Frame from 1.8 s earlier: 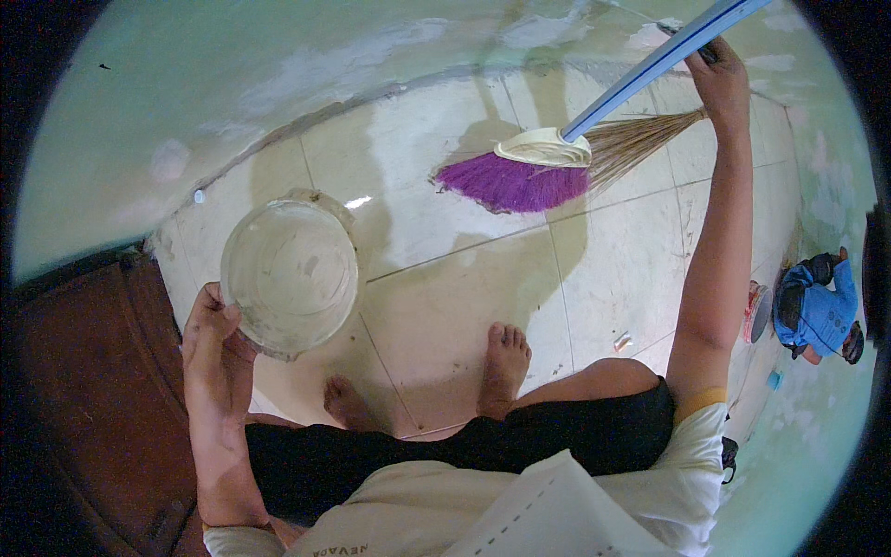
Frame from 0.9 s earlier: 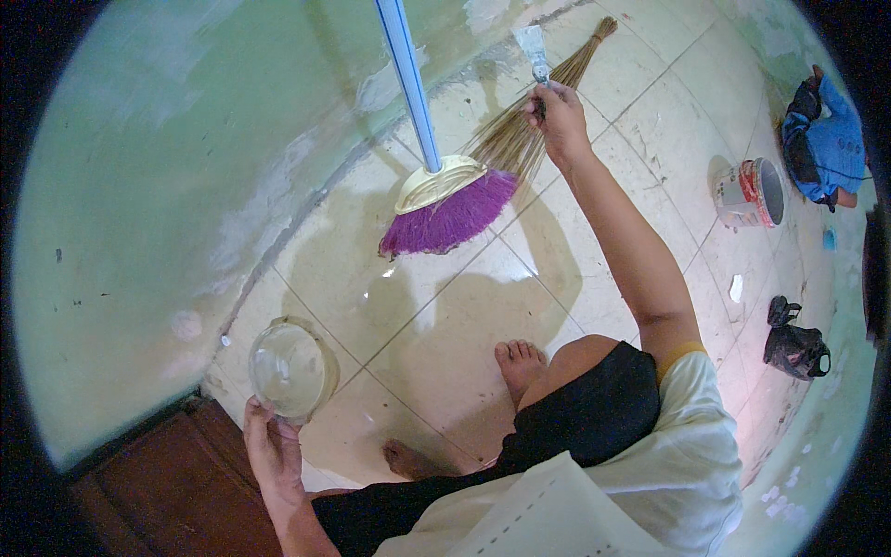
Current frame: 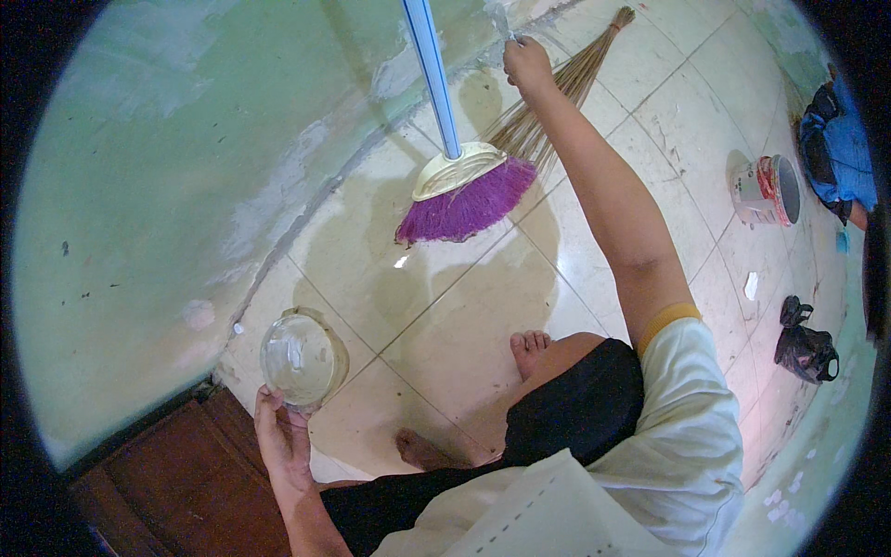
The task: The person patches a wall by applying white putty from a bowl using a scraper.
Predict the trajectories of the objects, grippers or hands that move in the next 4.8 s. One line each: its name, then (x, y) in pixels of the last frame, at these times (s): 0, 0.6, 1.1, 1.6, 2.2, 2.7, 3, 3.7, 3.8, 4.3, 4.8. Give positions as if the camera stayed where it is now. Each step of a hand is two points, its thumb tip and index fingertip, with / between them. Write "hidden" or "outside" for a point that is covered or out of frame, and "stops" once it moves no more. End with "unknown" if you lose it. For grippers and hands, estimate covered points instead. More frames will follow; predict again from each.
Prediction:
clear plastic bowl of white putty: (298, 361) (299, 359) (299, 361) (300, 358) (302, 359) (312, 344) (313, 341) (307, 345) (299, 353) (260, 377) (228, 405)
metal scraper with black handle: (507, 33) (510, 27) (505, 19) (508, 15) (554, 24) (541, 22) (532, 21) (504, 18) (511, 21) outside hidden
left hand: (277, 396)/(278, 382) (277, 393)/(277, 382) (276, 391)/(278, 380) (276, 389)/(280, 378) (278, 393)/(279, 379) (286, 374)/(287, 367) (288, 370)/(289, 362) (282, 378)/(282, 369) (277, 386)/(275, 376) (244, 417)/(244, 406) (220, 443)/(223, 432)
right hand: (508, 44)/(506, 48) (502, 39)/(504, 43) (496, 34)/(498, 40) (501, 26)/(505, 30) (560, 19)/(557, 32) outside outside (512, 29)/(516, 22) (522, 37)/(521, 40) (598, 24)/(587, 7) unknown

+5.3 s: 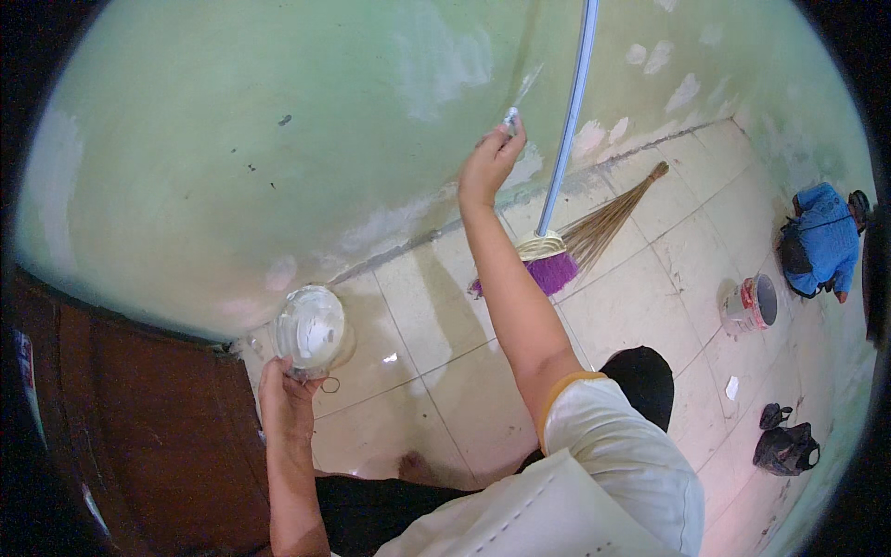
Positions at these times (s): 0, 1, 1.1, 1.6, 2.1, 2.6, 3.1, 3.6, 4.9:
clear plastic bowl of white putty: (310, 327) (344, 308) (343, 309) (345, 308) (347, 309) (352, 311) (354, 310) (352, 311) (363, 313)
metal scraper with black handle: (517, 107) (498, 123) (508, 118) (525, 108) (532, 94) (522, 100) (505, 103) (513, 108) (537, 135)
left hand: (285, 356)/(291, 344) (320, 331)/(326, 323) (319, 332)/(325, 325) (319, 330)/(325, 323) (321, 331)/(328, 324) (326, 332)/(332, 328) (328, 332)/(334, 328) (325, 332)/(332, 328) (334, 333)/(340, 331)
right hand: (501, 127)/(513, 117) (480, 141)/(495, 134) (490, 130)/(506, 125) (505, 120)/(520, 115) (508, 108)/(522, 103) (507, 112)/(521, 108) (484, 118)/(504, 111) (493, 122)/(508, 118) (522, 147)/(519, 144)

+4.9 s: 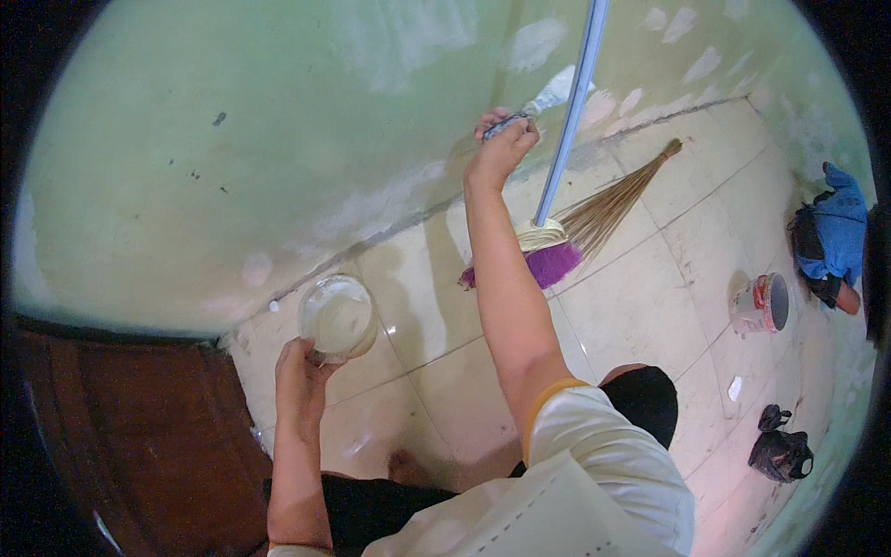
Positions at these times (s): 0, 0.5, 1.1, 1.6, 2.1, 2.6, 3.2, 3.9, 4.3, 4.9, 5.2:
clear plastic bowl of white putty: (336, 317) (335, 319) (341, 316) (343, 318) (342, 319) (342, 318) (336, 317) (308, 300) (302, 309) (358, 308) (365, 319)
metal scraper with black handle: (533, 107) (523, 66) (537, 87) (508, 95) (495, 109) (492, 118) (482, 120) (362, 164) (338, 138) (424, 287) (402, 335)
left hand: (305, 342)/(313, 338) (306, 342)/(313, 339) (308, 343)/(318, 336) (313, 341)/(317, 341) (313, 340)/(317, 343) (308, 344)/(320, 338) (307, 343)/(314, 339) (281, 323)/(287, 320) (271, 329)/(277, 327) (333, 324)/(328, 321) (339, 338)/(333, 330)
right hand: (514, 121)/(511, 117) (520, 85)/(500, 84) (534, 100)/(508, 106) (510, 113)/(485, 123) (495, 123)/(472, 134) (491, 131)/(468, 143) (482, 132)/(456, 143) (371, 186)/(368, 208) (340, 151)/(353, 145) (455, 302)/(457, 290) (427, 340)/(433, 324)

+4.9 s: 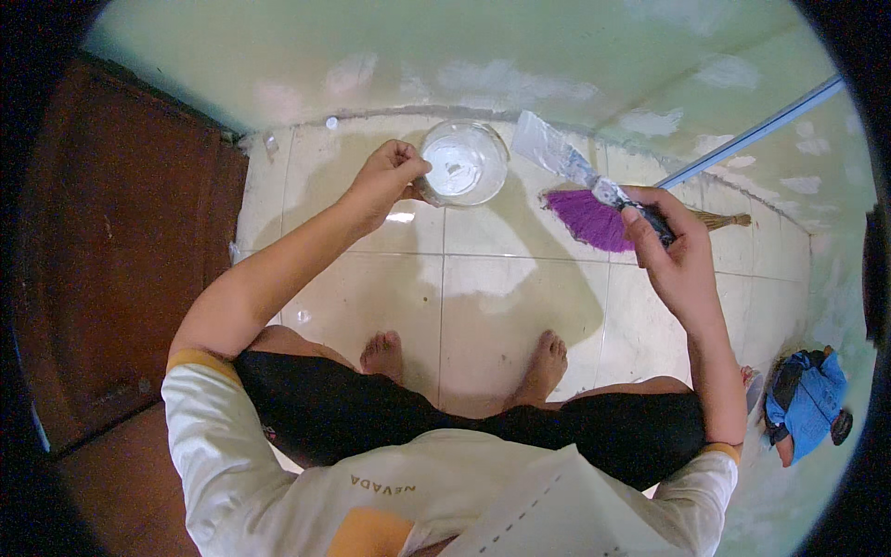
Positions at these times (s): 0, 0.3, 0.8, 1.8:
clear plastic bowl of white putty: (461, 163) (466, 177) (481, 188) (488, 186)
metal scraper with black handle: (596, 184) (549, 214) (515, 193) (520, 202)
left hand: (425, 164)/(416, 159) (425, 181)/(419, 171) (437, 196)/(427, 178) (446, 202)/(433, 184)
right hand: (626, 216)/(622, 206) (584, 234)/(587, 222) (546, 202)/(548, 202) (548, 211)/(540, 212)

